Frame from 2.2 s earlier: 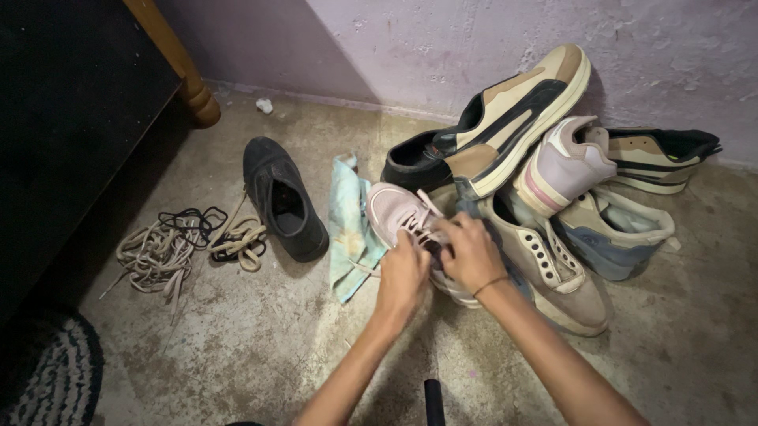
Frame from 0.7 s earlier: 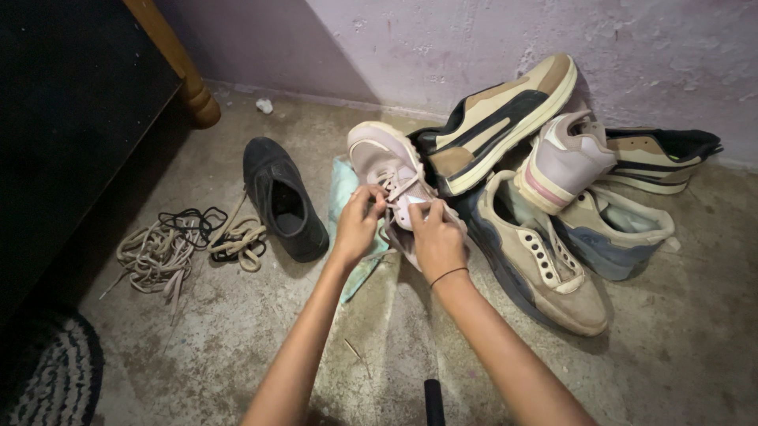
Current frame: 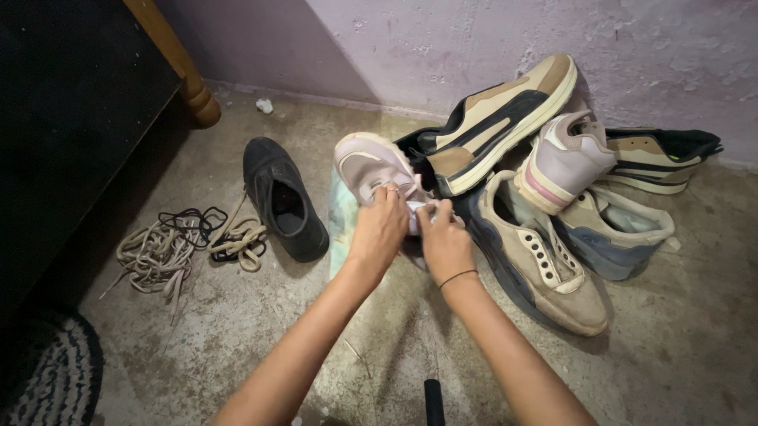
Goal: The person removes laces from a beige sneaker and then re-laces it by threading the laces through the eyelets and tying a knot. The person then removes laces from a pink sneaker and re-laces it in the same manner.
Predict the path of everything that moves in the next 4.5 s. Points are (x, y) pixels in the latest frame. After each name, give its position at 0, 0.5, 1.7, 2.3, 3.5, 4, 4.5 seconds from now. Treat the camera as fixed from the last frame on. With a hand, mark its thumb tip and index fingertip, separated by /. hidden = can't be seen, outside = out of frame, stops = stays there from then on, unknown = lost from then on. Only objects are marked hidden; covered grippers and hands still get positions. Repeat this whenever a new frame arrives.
pink sneaker: (393, 193) (423, 182) (441, 179) (441, 179) (447, 183) stops
pale pink shoelace: (393, 191) (428, 177) (448, 178) (443, 172) (458, 189) (447, 172) (455, 177)
left hand: (394, 214)/(394, 195) (429, 201)/(427, 195) (446, 213)/(443, 195) (448, 209)/(460, 194) (435, 192)/(459, 162) (457, 205)/(458, 195) (474, 209)/(480, 192)
right hand: (435, 223)/(432, 210) (457, 222)/(458, 201) (471, 224)/(485, 207) (468, 226)/(471, 207) (475, 226)/(479, 213) (472, 231)/(477, 212) (474, 239)/(479, 231)

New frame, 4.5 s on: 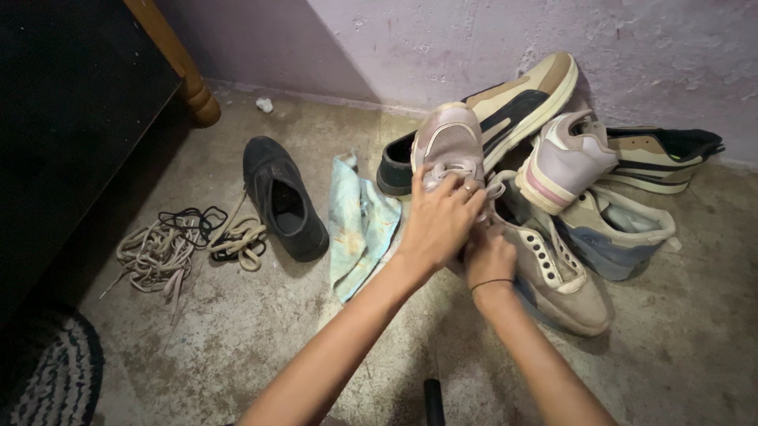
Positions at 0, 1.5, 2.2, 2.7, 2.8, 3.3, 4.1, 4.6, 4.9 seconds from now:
pink sneaker: (452, 181) (444, 182) (443, 184) (447, 188) (447, 188) (453, 188) (457, 202) (474, 200) (473, 200)
pale pink shoelace: (456, 175) (446, 182) (451, 197) (461, 194) (459, 191) (459, 176) (462, 194) (471, 194) (473, 194)
left hand: (475, 207)/(480, 190) (458, 224)/(439, 186) (435, 234)/(425, 206) (436, 248)/(437, 206) (436, 249)/(439, 204) (439, 267)/(454, 222) (452, 263)/(442, 222) (460, 262)/(457, 235) (457, 258)/(458, 241)
right hand: (474, 237)/(480, 229) (465, 230)/(449, 194) (494, 204)/(488, 213) (533, 194)/(558, 159) (497, 204)/(500, 172) (465, 217)/(449, 195) (464, 233)/(460, 221) (479, 231)/(470, 215) (480, 236)/(470, 219)

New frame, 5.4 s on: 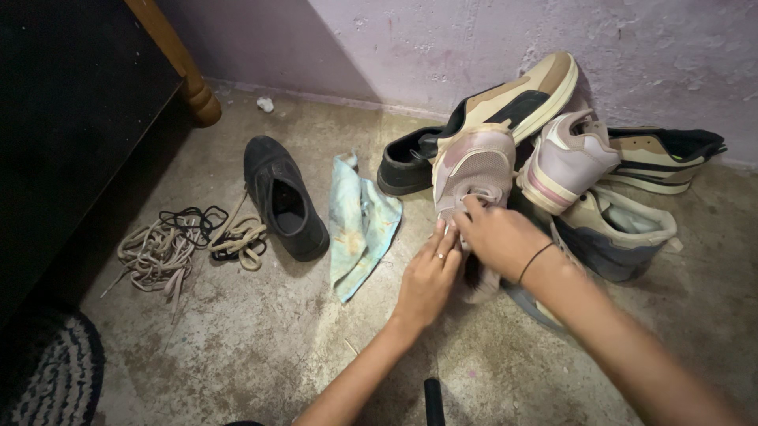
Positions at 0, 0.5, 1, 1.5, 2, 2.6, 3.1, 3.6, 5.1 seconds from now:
pale pink shoelace: (476, 196) (482, 194) (480, 195) (481, 194) (480, 192) (483, 201) (476, 201) (491, 203) (480, 207)
left hand: (453, 262)/(456, 248) (453, 262)/(464, 237) (445, 252)/(457, 226) (439, 248)/(451, 225) (435, 252)/(453, 222) (435, 251)/(451, 226) (421, 259)/(439, 221) (428, 258)/(440, 227) (443, 242)/(441, 226)
right hand: (476, 234)/(469, 216) (470, 235)/(475, 214) (462, 219)/(472, 224) (468, 217)/(487, 222) (464, 225)/(470, 217) (486, 214)/(508, 205) (477, 221)/(474, 228) (548, 184)/(559, 190) (529, 156)/(548, 147)

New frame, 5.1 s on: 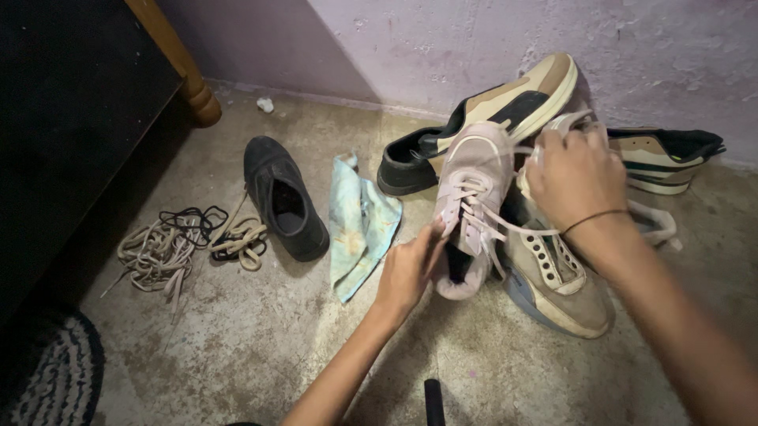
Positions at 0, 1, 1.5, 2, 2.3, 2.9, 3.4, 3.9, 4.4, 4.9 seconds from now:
pink sneaker: (473, 204) (476, 203) (477, 203) (476, 203) (478, 198) (478, 201) (476, 201) (463, 199) (443, 188) (446, 189)
pale pink shoelace: (480, 207) (481, 199) (478, 201) (480, 194) (476, 193) (477, 197) (476, 196) (464, 197) (444, 188) (444, 189)
left hand: (442, 242)/(441, 226) (445, 245)/(447, 227) (441, 244)/(444, 220) (438, 248)/(442, 224) (424, 257)/(436, 218) (475, 301)/(455, 222) (429, 275)/(458, 220) (422, 279)/(450, 228) (444, 271)/(433, 208) (456, 267)/(433, 211)
right hand: (529, 156)/(547, 148) (474, 213)/(479, 211) (476, 215)/(484, 210) (486, 211)/(482, 202) (479, 196)/(491, 194) (460, 223)/(480, 216) (471, 242)/(481, 230) (451, 247)/(467, 236) (456, 230)/(448, 216) (447, 210)/(441, 208)

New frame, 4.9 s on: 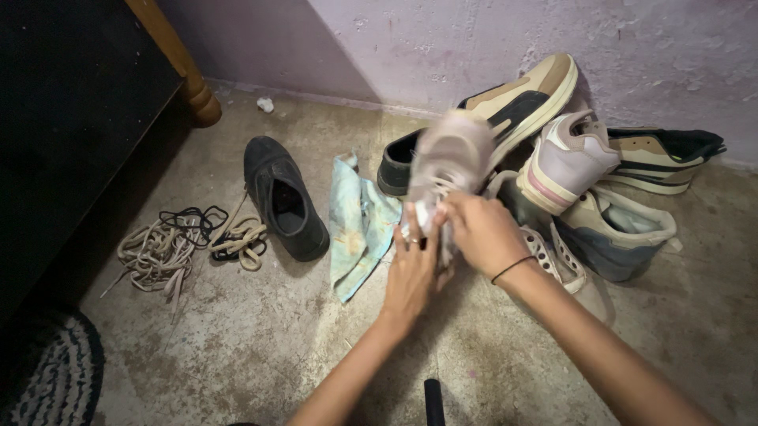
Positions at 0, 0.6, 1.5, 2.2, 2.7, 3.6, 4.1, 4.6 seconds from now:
pink sneaker: (445, 189) (465, 192) (457, 187) (476, 194) (472, 195) (477, 199) (482, 195) (485, 195)
pale pink shoelace: (444, 189) (473, 196) (476, 189) (477, 198) (473, 203) (485, 207) (481, 204) (479, 213)
left hand: (456, 267)/(433, 211) (457, 276)/(449, 214) (450, 273)/(440, 213) (435, 264)/(456, 218) (423, 267)/(455, 223) (430, 267)/(467, 235) (445, 262)/(469, 228) (464, 224)/(454, 206)
right hand: (447, 211)/(441, 209) (497, 229)/(510, 210) (568, 130)/(560, 152) (489, 225)/(487, 206) (488, 229)/(484, 229) (526, 205)/(516, 196) (476, 206)/(485, 189) (475, 195)/(477, 187)

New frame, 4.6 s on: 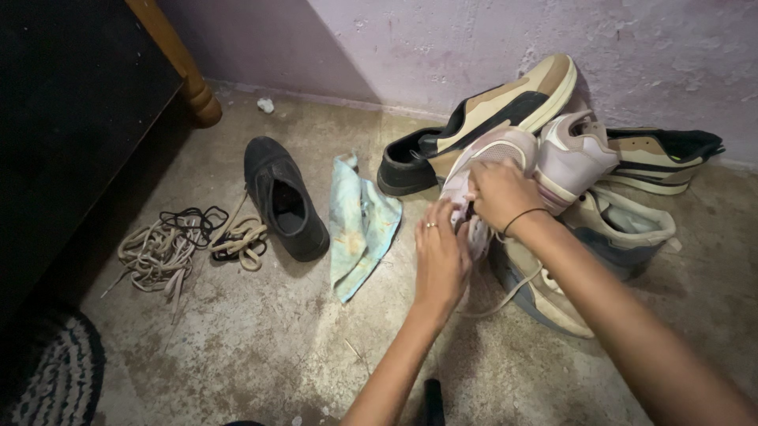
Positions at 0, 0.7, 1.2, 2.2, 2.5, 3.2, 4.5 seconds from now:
pale pink shoelace: (480, 213) (480, 219) (479, 219) (480, 213) (486, 199) (483, 212) (492, 198)
right hand: (475, 195)/(478, 187) (479, 196)/(485, 188) (461, 200)/(477, 197) (479, 190)/(484, 196) (533, 174)/(523, 195) (469, 190)/(483, 199) (522, 139)/(500, 151)

